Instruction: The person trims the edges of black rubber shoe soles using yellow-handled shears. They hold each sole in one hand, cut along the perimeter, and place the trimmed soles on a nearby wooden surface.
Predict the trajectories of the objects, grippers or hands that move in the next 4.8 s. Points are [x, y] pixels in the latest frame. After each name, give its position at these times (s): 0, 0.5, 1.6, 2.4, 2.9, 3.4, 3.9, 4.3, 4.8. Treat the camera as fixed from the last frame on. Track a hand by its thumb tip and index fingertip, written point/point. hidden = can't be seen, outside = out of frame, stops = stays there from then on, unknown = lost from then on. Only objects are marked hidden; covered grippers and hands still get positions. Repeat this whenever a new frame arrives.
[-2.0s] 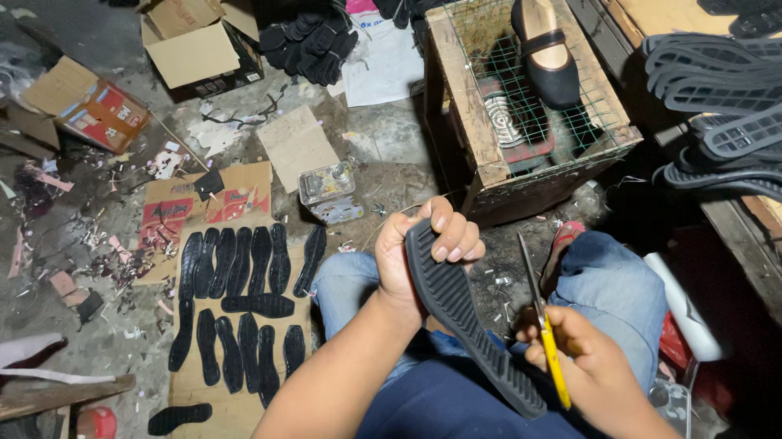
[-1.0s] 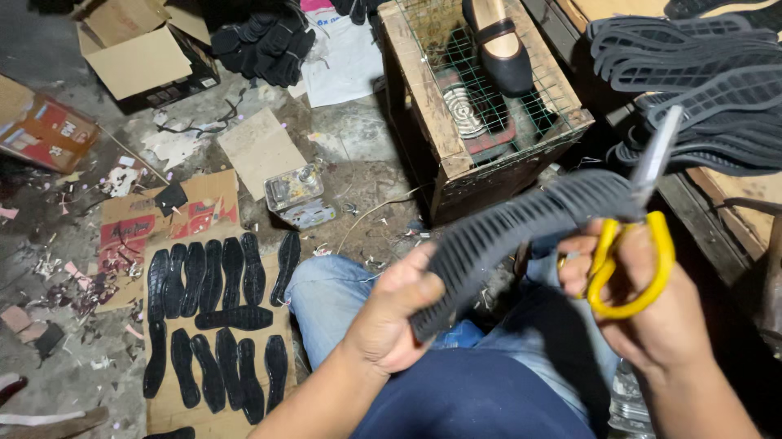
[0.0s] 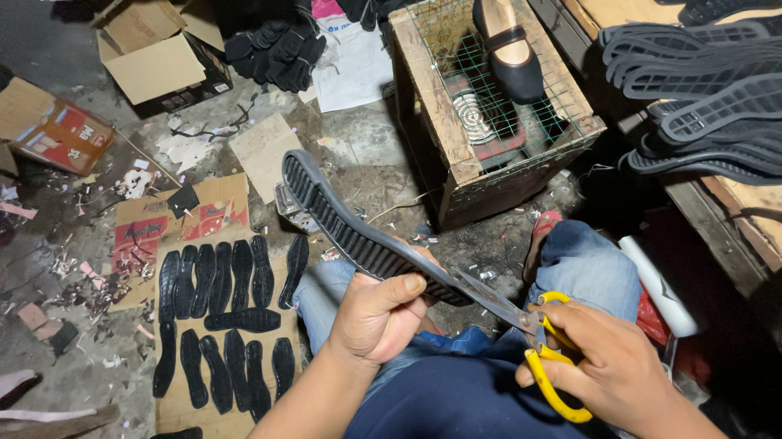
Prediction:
yellow-handled shears: [534, 326] [529, 328] [525, 327] [512, 325] stops
black rubber shoe sole: [367, 244] [386, 248] [393, 253] [386, 239] [379, 240] [380, 242] [389, 243] [396, 248] [402, 250]
left hand: [416, 283]/[415, 256] [418, 282]/[424, 255] [432, 292]/[437, 267] [393, 254]/[391, 235] [394, 259]/[388, 232] [398, 262]/[393, 238] [407, 266]/[406, 246] [417, 273]/[415, 255] [420, 275]/[419, 257]
right hand: [542, 362]/[533, 316] [538, 363]/[533, 323] [533, 358]/[535, 320] [520, 358]/[518, 315] stops

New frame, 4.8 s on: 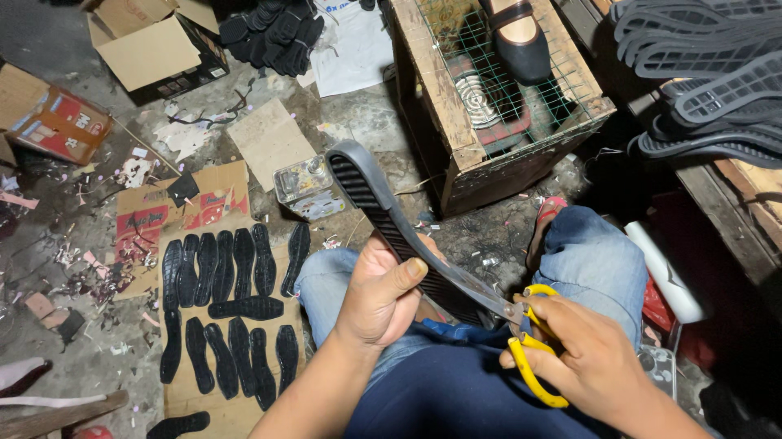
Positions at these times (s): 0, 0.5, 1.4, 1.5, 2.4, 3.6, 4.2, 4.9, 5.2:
yellow-handled shears: [517, 316] [515, 315] [515, 317] [513, 319] [537, 308] [503, 322] [546, 295] [567, 309] [652, 286]
black rubber shoe sole: [403, 239] [405, 241] [412, 249] [410, 250] [424, 259] [433, 288] [442, 256] [497, 313] [511, 255]
left hand: [422, 265]/[421, 247] [423, 268]/[423, 250] [428, 274]/[431, 257] [427, 276]/[427, 254] [419, 269]/[433, 253] [423, 276]/[418, 253] [435, 271]/[441, 248] [468, 309]/[483, 292] [476, 310]/[482, 335]
right hand: [523, 351]/[525, 307] [519, 350]/[525, 305] [523, 352]/[525, 308] [523, 356]/[521, 313] [538, 331]/[528, 303] [504, 353]/[513, 315] [537, 322]/[538, 285] [540, 339]/[546, 282] [577, 307]/[598, 279]

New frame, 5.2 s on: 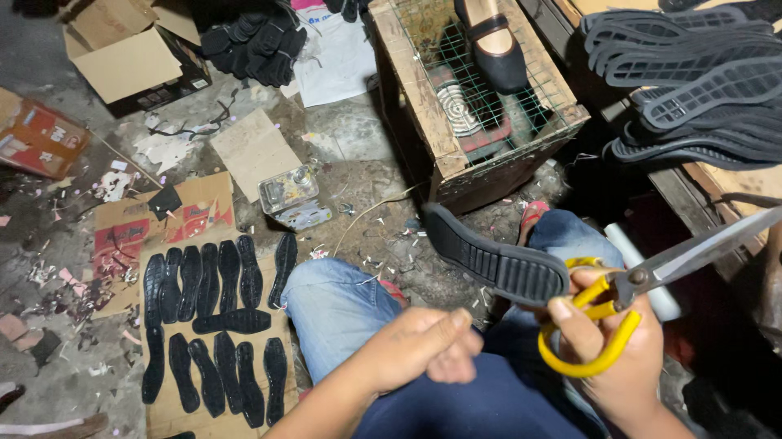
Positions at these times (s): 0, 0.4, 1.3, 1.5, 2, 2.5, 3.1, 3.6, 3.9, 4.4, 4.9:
yellow-handled shears: [629, 285] [558, 320] [516, 305] [497, 316] [501, 316] [499, 311] [508, 318] [526, 297] [501, 306] stops
black rubber shoe sole: [495, 260] [418, 253] [405, 271] [423, 283] [432, 289] [437, 294] [437, 295] [398, 252] [414, 278] [423, 284] [435, 291]
left hand: [463, 315]/[470, 339] [405, 258]/[422, 245] [400, 270]/[416, 259] [411, 279]/[427, 271] [420, 285]/[434, 272] [429, 299]/[436, 280] [433, 301]/[437, 281] [387, 258]/[400, 239] [392, 273]/[411, 258] [407, 283]/[415, 267] [433, 299]/[440, 284]
right hand: [560, 309]/[579, 280] [512, 337]/[526, 307] [506, 360]/[516, 297] [502, 350]/[506, 301] [504, 350]/[514, 305] [499, 350]/[507, 296] [515, 351]/[513, 310] [511, 347]/[522, 284] [504, 340]/[511, 289] [503, 351]/[508, 303] [505, 344]/[507, 293]

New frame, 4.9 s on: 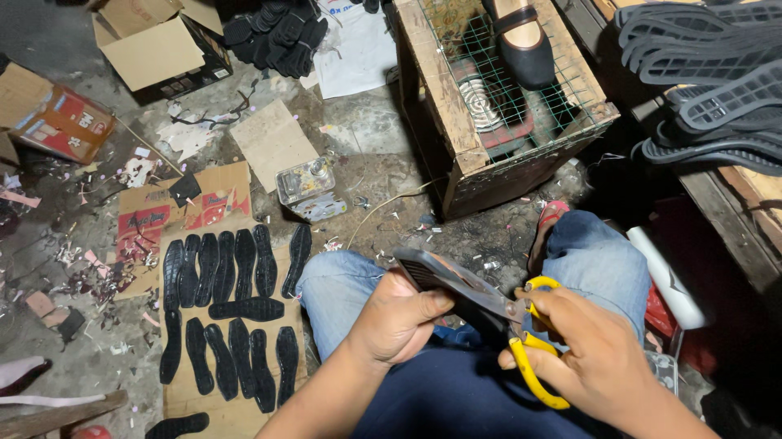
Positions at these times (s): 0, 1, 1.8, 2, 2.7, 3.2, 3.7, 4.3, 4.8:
yellow-handled shears: [517, 313] [546, 323] [555, 321] [551, 325] [551, 317] [569, 314] [524, 324] [519, 330] [538, 327]
black rubber shoe sole: [452, 290] [442, 300] [436, 298] [436, 299] [446, 301] [415, 148] [350, 255] [366, 249] [393, 256]
left hand: [450, 298]/[457, 283] [447, 308]/[454, 290] [443, 309]/[452, 297] [450, 314]/[460, 304] [462, 314]/[465, 299] [341, 226]/[344, 200] [412, 284]/[431, 272] [414, 281]/[433, 266] [440, 299]/[446, 274]
right hand: [522, 347]/[526, 296] [561, 360]/[558, 312] [571, 358]/[573, 316] [566, 365]/[561, 311] [565, 356]/[561, 317] [560, 363]/[559, 309] [526, 364]/[522, 314] [518, 362]/[520, 317] [529, 358]/[525, 315]

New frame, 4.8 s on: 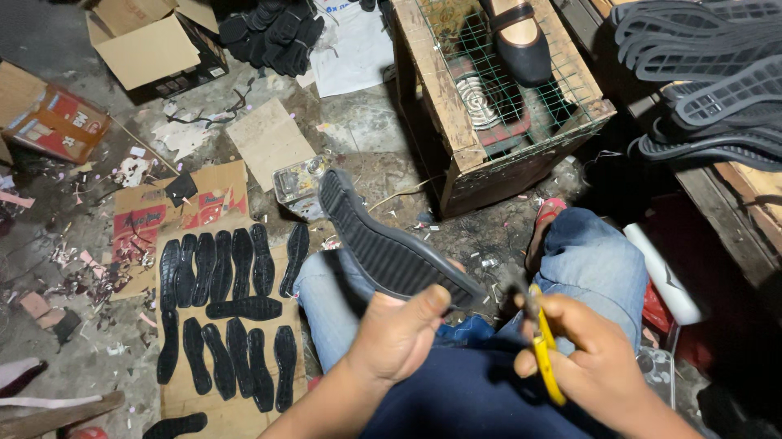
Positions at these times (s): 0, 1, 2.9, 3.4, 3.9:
yellow-handled shears: [536, 323] [549, 305] outside outside outside
black rubber shoe sole: [391, 252] [445, 267] outside outside outside
left hand: [438, 296]/[444, 271] [413, 227]/[474, 252] unknown
right hand: [527, 354]/[523, 311] [545, 335]/[539, 298] outside outside [769, 317]/outside

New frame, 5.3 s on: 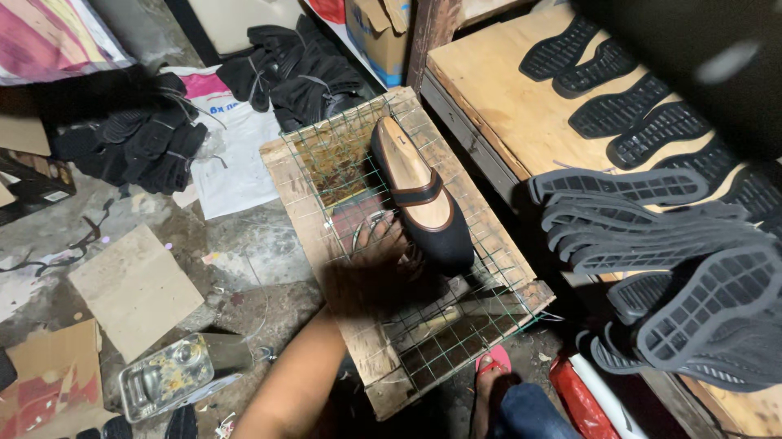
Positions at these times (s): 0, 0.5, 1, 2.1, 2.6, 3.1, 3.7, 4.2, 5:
black rubber shoe sole: [709, 305] [709, 305] [709, 305] [711, 303] outside outside outside outside outside
left hand: [419, 252]/[433, 225] [423, 259]/[432, 241] [386, 275]/[388, 261] [621, 352]/[624, 296] outside/[645, 430] outside outside outside outside

